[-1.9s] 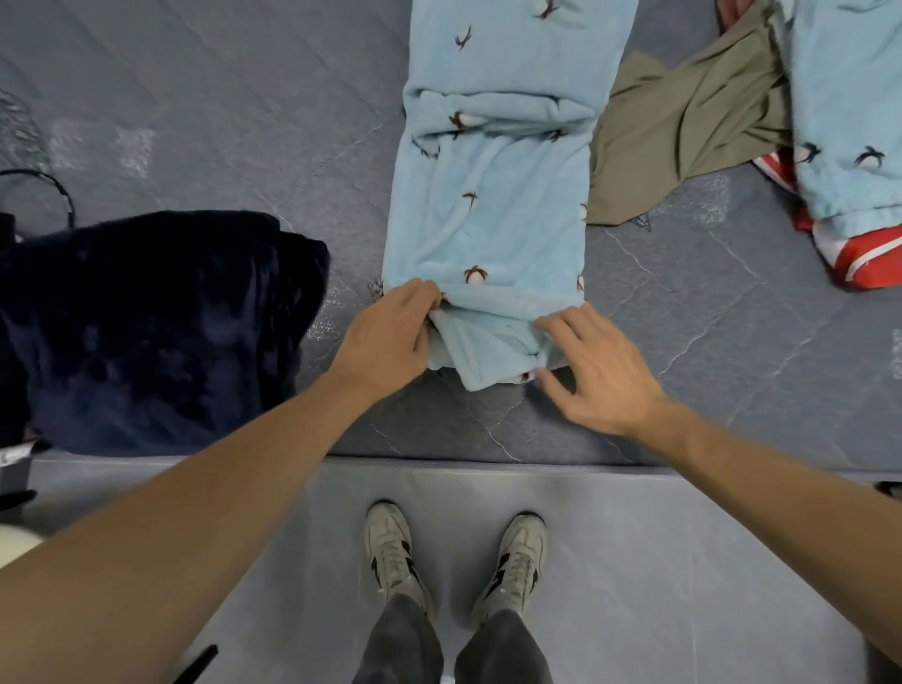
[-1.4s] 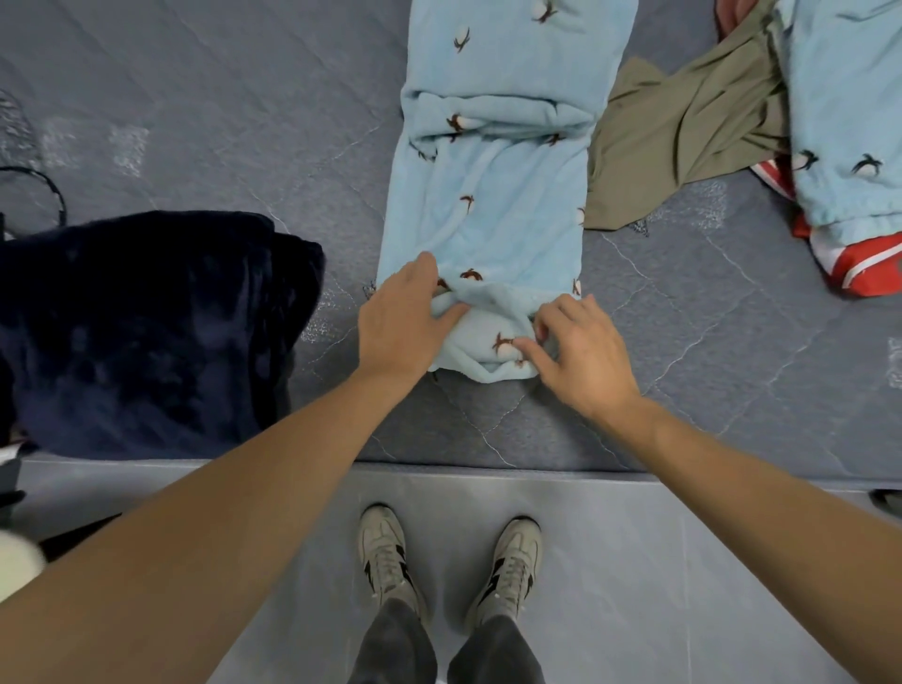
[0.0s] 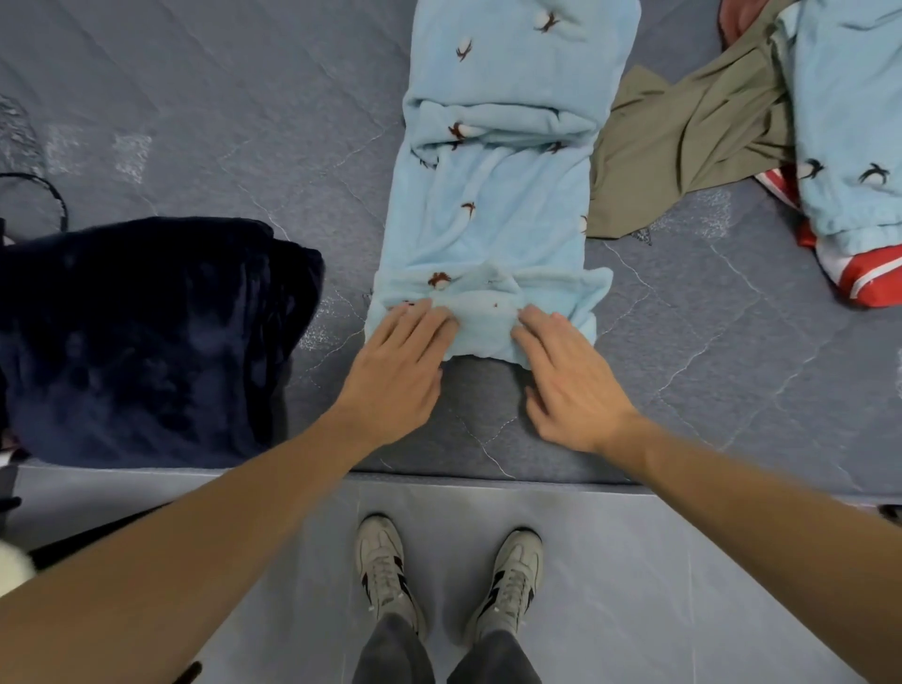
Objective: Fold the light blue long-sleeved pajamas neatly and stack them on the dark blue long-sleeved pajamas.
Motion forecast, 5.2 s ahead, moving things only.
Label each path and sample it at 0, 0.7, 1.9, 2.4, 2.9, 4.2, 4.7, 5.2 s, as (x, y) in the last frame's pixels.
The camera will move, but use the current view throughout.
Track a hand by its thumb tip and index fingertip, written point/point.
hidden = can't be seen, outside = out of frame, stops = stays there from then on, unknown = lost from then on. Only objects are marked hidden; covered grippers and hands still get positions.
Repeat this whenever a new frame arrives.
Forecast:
light blue pajama top: (500, 172) (498, 202) (494, 163) (491, 167) (497, 157) (64, 311) (48, 293) (48, 293)
left hand: (426, 366)/(444, 321) (390, 371)/(421, 315) (490, 152)/(484, 99) (472, 152)/(438, 95) (478, 155)/(418, 109) (92, 290)/(45, 211) (155, 310)/(123, 243) (66, 297)/(34, 219)
right hand: (542, 386)/(525, 325) (564, 386)/(531, 326) (521, 142)/(528, 93) (525, 153)/(561, 95) (519, 146)/(584, 92) (93, 271)/(82, 185) (158, 291)/(158, 225) (88, 289)/(90, 199)

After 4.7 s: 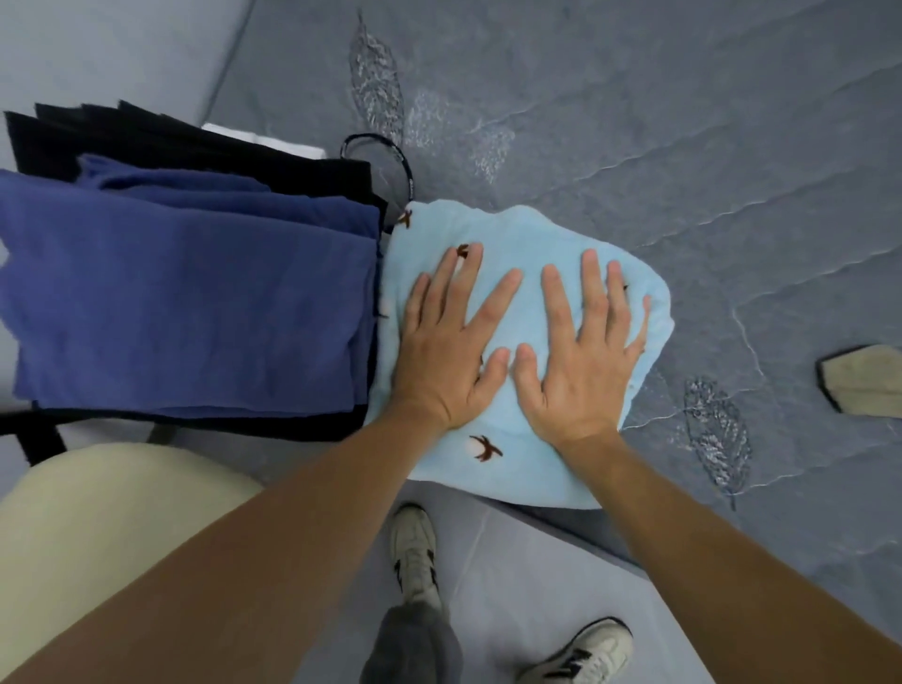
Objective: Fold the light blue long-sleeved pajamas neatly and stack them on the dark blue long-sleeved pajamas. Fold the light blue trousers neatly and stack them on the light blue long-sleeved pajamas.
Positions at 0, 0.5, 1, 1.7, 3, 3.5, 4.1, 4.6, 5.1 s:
left hand: (499, 342)/(505, 270) (553, 379)/(555, 288) unknown
right hand: (527, 334)/(557, 268) (599, 390)/(647, 298) unknown

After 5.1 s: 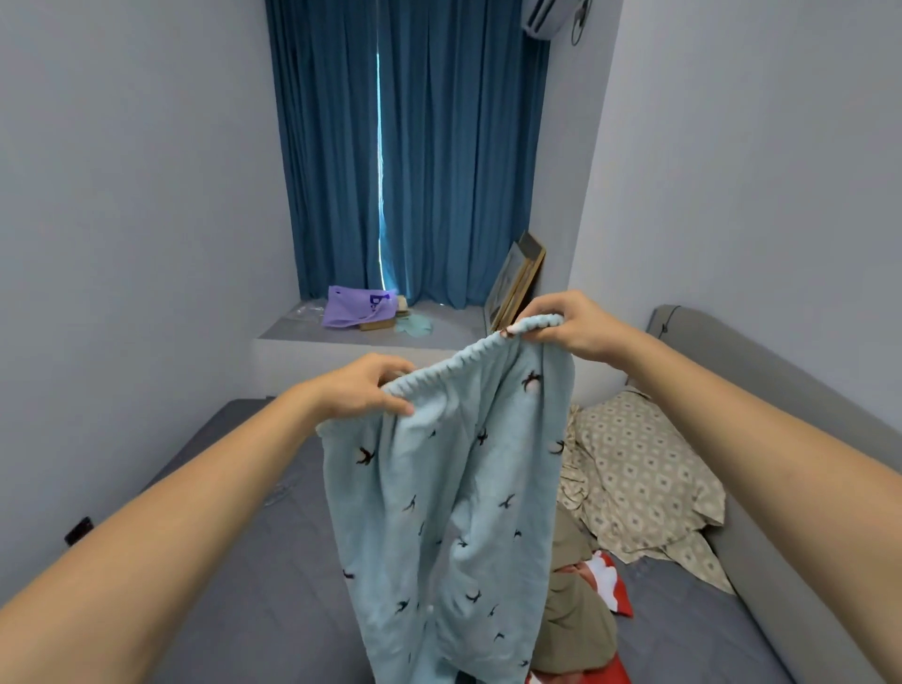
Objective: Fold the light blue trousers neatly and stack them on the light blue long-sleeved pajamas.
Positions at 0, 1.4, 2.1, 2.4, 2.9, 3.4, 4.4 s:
light blue trousers: (448, 508) (442, 460) (444, 505) (439, 502) (414, 468) (392, 465) outside
left hand: (414, 412)/(423, 395) (302, 305)/(289, 305) (437, 317)/(417, 315) (481, 329)/(447, 294) (409, 298)/(409, 286) (346, 277)/(334, 268) (123, 480)/(87, 446)
right hand: (525, 336)/(519, 332) (585, 304)/(611, 299) (462, 323)/(463, 316) (468, 311)/(452, 300) (471, 355)/(493, 337) (453, 283)/(478, 280) (535, 498)/(547, 418)

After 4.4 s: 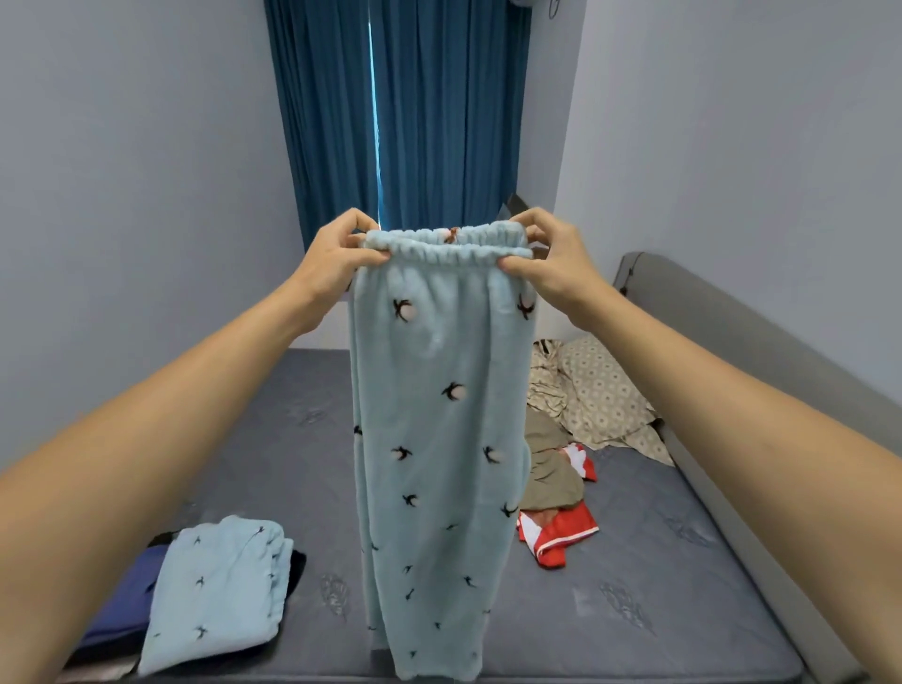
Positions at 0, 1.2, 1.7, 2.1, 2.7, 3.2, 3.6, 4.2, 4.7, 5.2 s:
light blue trousers: (440, 451) (425, 540) (425, 551) (426, 585) (426, 609) (424, 650) (417, 670) (407, 634) (418, 577) (420, 537)
left hand: (385, 255)/(376, 244) (413, 488)/(408, 470) (404, 587)/(398, 561) (411, 645)/(376, 627) outside outside outside outside (392, 661)/(394, 651) (399, 558)/(401, 562)
right hand: (504, 264)/(508, 241) (437, 484)/(439, 469) (436, 579)/(440, 557) (450, 649)/(475, 620) outside/(454, 680) outside outside outside (458, 651)/(457, 642) (450, 551)/(448, 553)

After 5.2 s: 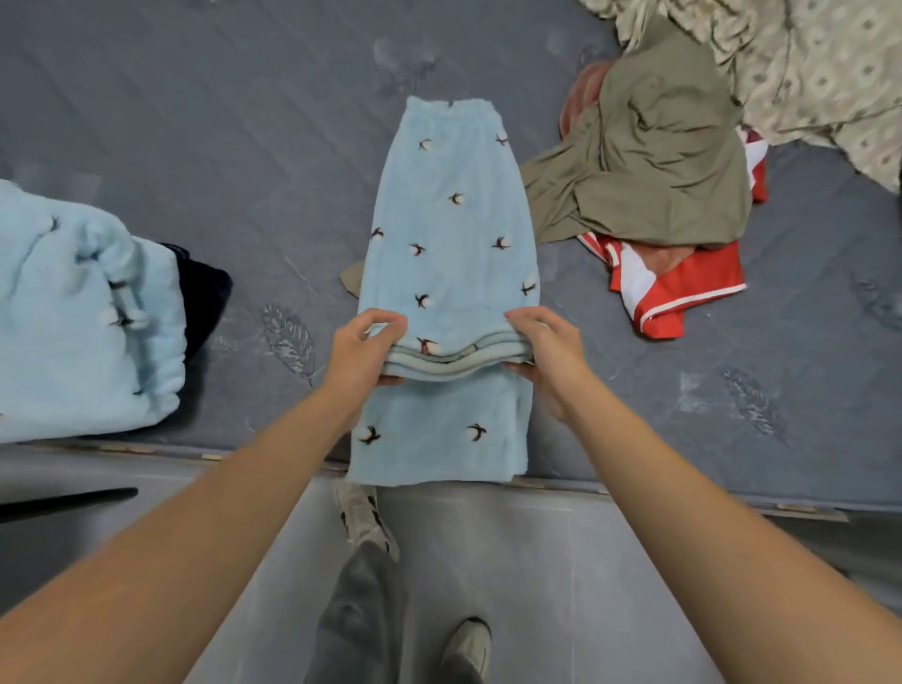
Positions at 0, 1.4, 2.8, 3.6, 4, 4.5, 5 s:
light blue trousers: (448, 282) (445, 227) (451, 276) (454, 241) (453, 236) (454, 247) (405, 216)
left hand: (402, 320)/(405, 326) (435, 258)/(436, 223) (397, 384)/(406, 354) (439, 232)/(443, 196) (441, 226)/(433, 184) (415, 208)/(409, 222) (308, 150)/(299, 160)
right hand: (509, 318)/(504, 319) (466, 240)/(462, 208) (525, 373)/(505, 345) (473, 227)/(480, 190) (470, 223)/(485, 183) (494, 228)/(501, 239) (447, 187)/(455, 184)

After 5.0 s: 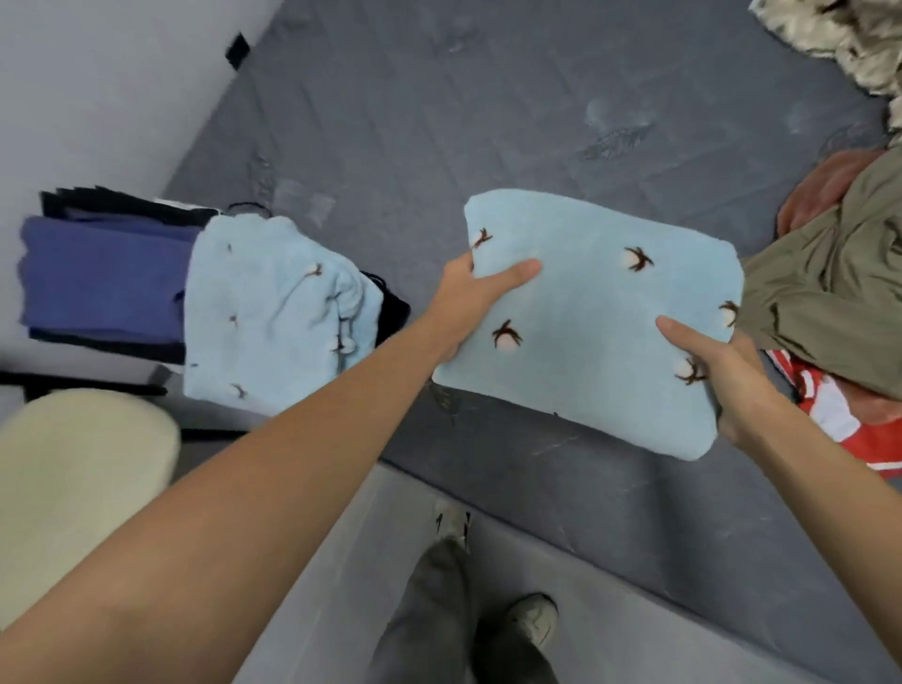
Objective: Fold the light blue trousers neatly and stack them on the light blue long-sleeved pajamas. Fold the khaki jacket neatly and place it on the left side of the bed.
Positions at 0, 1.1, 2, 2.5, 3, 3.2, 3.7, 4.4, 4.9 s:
light blue trousers: (595, 317) (305, 294) (320, 267) (320, 267) hidden hidden hidden hidden hidden
khaki jacket: (839, 282) (839, 282) (839, 282) (839, 282) (839, 282) (839, 282) outside outside hidden
left hand: (539, 269)/(522, 265) (226, 288)/(211, 232) (311, 282)/(317, 235) (637, 391)/(641, 331) (736, 369)/(739, 318) (769, 361)/(774, 305) (779, 307)/(775, 309) unknown
right hand: (660, 324)/(661, 309) (222, 285)/(236, 233) (349, 286)/(376, 236) (717, 442)/(761, 390) (816, 386)/(865, 335) (835, 372)/(892, 319) outside unknown

